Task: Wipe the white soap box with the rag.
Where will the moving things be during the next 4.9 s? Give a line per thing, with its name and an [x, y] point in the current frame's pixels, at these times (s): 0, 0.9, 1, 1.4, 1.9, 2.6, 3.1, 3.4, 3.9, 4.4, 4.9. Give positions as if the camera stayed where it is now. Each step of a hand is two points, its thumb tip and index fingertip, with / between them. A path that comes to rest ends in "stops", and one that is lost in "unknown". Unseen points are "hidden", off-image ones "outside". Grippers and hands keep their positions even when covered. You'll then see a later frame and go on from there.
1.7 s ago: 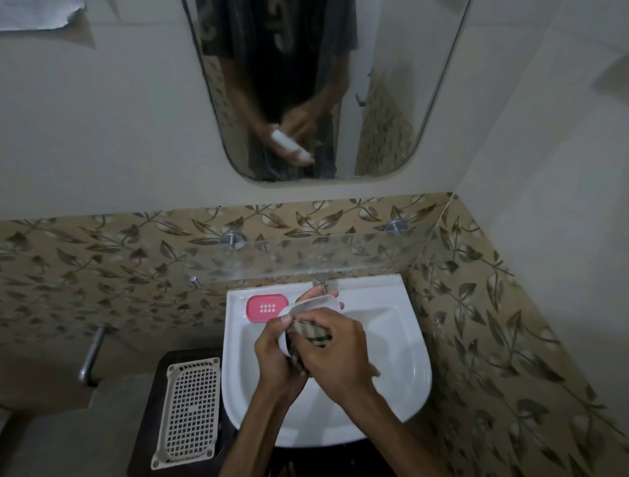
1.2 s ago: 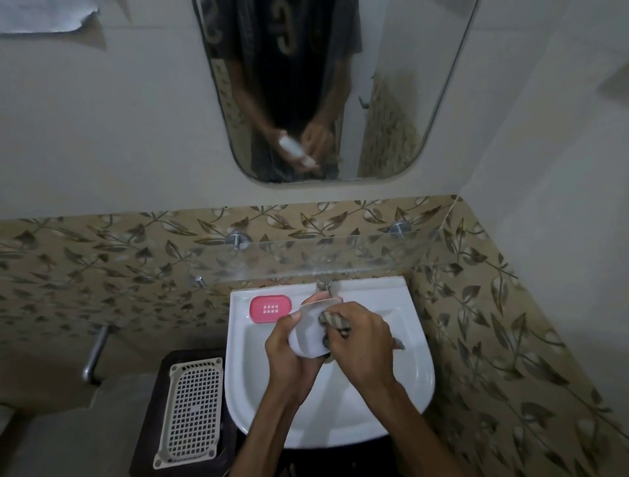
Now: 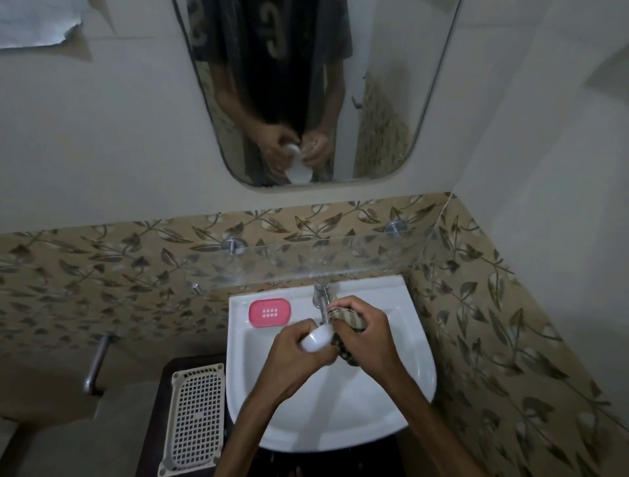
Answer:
white soap box: [317, 338] [312, 330] [307, 330] [309, 348] [316, 334] [315, 332] [323, 335] [316, 342] [316, 337] [313, 346] [303, 334]
checkered rag: [347, 326] [338, 335] [338, 344] [334, 326] [341, 328] [352, 351] [346, 326] [338, 330] [354, 336] [338, 334] [333, 329]
left hand: [335, 346]/[320, 352] [319, 360]/[323, 328] [315, 357]/[320, 326] [324, 351]/[337, 337] [326, 354]/[331, 334] [334, 349]/[337, 323] [338, 358]/[340, 327] [327, 364]/[334, 323] [324, 360]/[330, 331] [328, 345]/[339, 332] [323, 363]/[329, 327]
right hand: [335, 317]/[329, 311] [332, 299]/[323, 296] [330, 300]/[317, 299] [317, 325]/[313, 321] [331, 308]/[324, 308] [339, 311]/[330, 315] [337, 314]/[334, 300] [329, 318]/[331, 312] [337, 299]/[335, 303] [324, 324]/[322, 317] [322, 307]/[322, 305]

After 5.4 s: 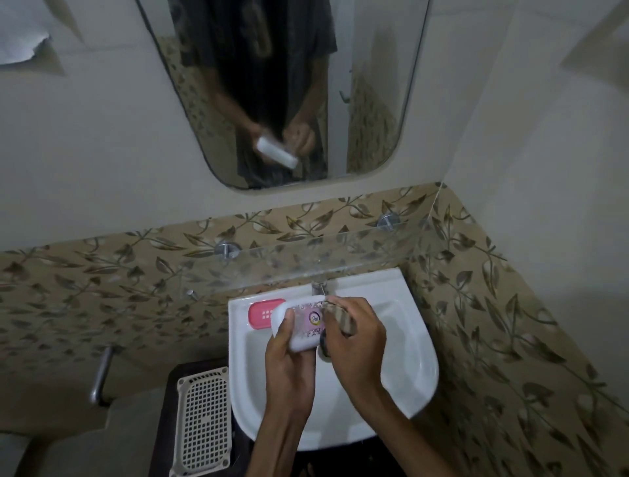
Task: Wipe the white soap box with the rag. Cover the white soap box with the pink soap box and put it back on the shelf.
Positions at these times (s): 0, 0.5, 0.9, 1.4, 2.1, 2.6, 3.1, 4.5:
white soap box: [302, 323] [301, 329] [316, 337] [320, 362] [316, 373] [304, 378] [302, 346] [242, 335]
checkered rag: [340, 321] [328, 318] [337, 366] [354, 391] [388, 346] [377, 285] [368, 293] [368, 293]
left hand: [297, 312]/[313, 305] [299, 308]/[323, 308] [318, 328]/[322, 312] [334, 359]/[334, 369] [327, 365]/[323, 371] [316, 369]/[312, 375] [316, 346]/[309, 353] [232, 329]/[244, 325]
right hand: [332, 311]/[331, 300] [313, 308]/[316, 302] [338, 320]/[332, 327] [342, 350]/[326, 358] [388, 321]/[382, 320] [384, 279]/[381, 272] [377, 289]/[392, 290] [272, 327]/[266, 298]

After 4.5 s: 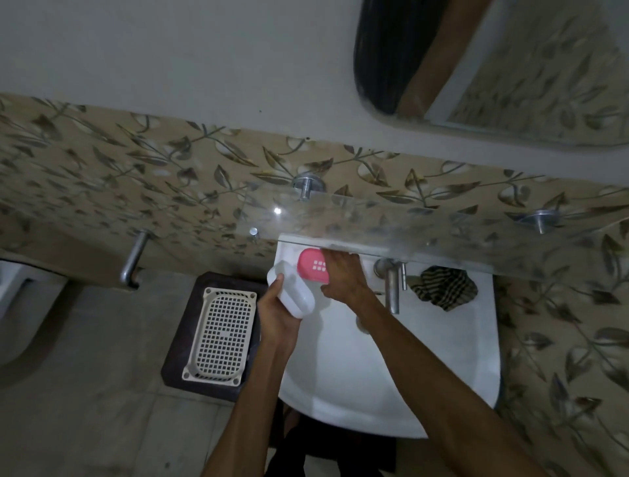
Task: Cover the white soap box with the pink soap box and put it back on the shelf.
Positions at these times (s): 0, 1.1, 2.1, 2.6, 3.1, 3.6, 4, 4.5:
white soap box: [292, 289] [312, 301] [319, 323] hidden hidden hidden hidden hidden
pink soap box: [316, 266] [331, 297] [340, 307] [334, 309] [358, 303] [386, 301] [400, 293] [414, 248]
left hand: [284, 280]/[295, 277] [329, 296]/[327, 272] [309, 291]/[354, 294] [315, 297]/[350, 303] [340, 296]/[351, 290] [360, 289]/[368, 274] [384, 295]/[377, 265] [403, 275]/[397, 225]
right hand: [325, 288]/[326, 251] [322, 325]/[336, 277] [327, 342]/[351, 286] [323, 343]/[342, 312] [362, 337]/[387, 275] [395, 331]/[422, 274] [422, 313]/[445, 268] [427, 290]/[470, 239]

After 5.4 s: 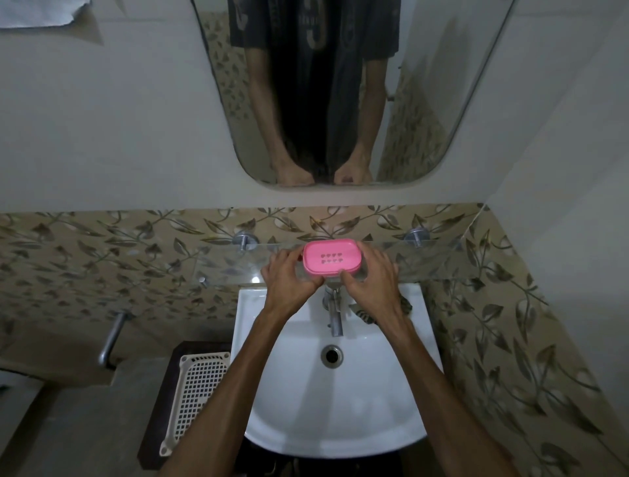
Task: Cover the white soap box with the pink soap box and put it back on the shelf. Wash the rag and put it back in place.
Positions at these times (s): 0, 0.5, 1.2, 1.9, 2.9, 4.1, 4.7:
checkered rag: [403, 306] [403, 306] [403, 306] [403, 306] [378, 307] [316, 333] [301, 333]
left hand: [324, 277]/[306, 248] [324, 275]/[306, 248] [320, 279]/[298, 250] [324, 340]/[334, 340] [336, 368]/[345, 364] [302, 313]/[300, 326] [285, 304]/[304, 312]
right hand: [341, 274]/[352, 246] [341, 274]/[356, 247] [344, 277]/[362, 251] [377, 331]/[367, 332] [388, 305]/[390, 309] [311, 339]/[333, 294] [308, 346]/[303, 322]

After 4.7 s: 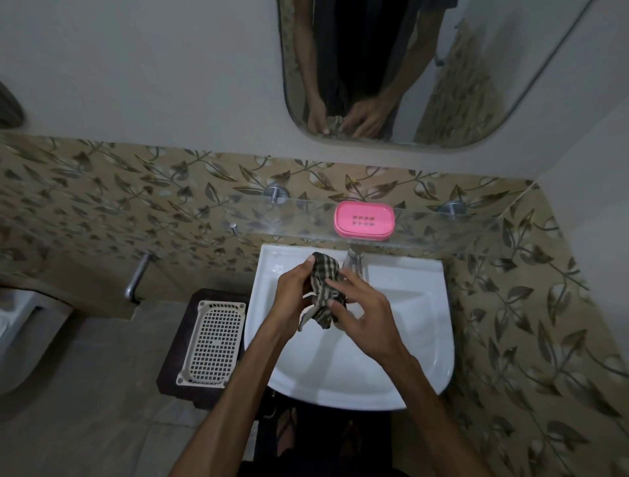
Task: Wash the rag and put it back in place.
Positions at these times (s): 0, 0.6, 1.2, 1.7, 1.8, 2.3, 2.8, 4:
checkered rag: [325, 288] [323, 311] [348, 330] [307, 318] [291, 318] [231, 316] [165, 297] [171, 330]
left hand: [313, 258]/[330, 268] [318, 289]/[332, 290] [338, 323]/[343, 324] [309, 302]/[325, 307] [310, 308]/[323, 310] [272, 310]/[278, 304] [223, 321]/[228, 316] [226, 364]/[213, 347]
right hand: [332, 300]/[330, 277] [342, 290]/[339, 289] [379, 247]/[374, 264] [321, 348]/[307, 334] [309, 352]/[298, 338] [285, 330]/[284, 323] [241, 300]/[240, 291] [208, 348]/[209, 333]

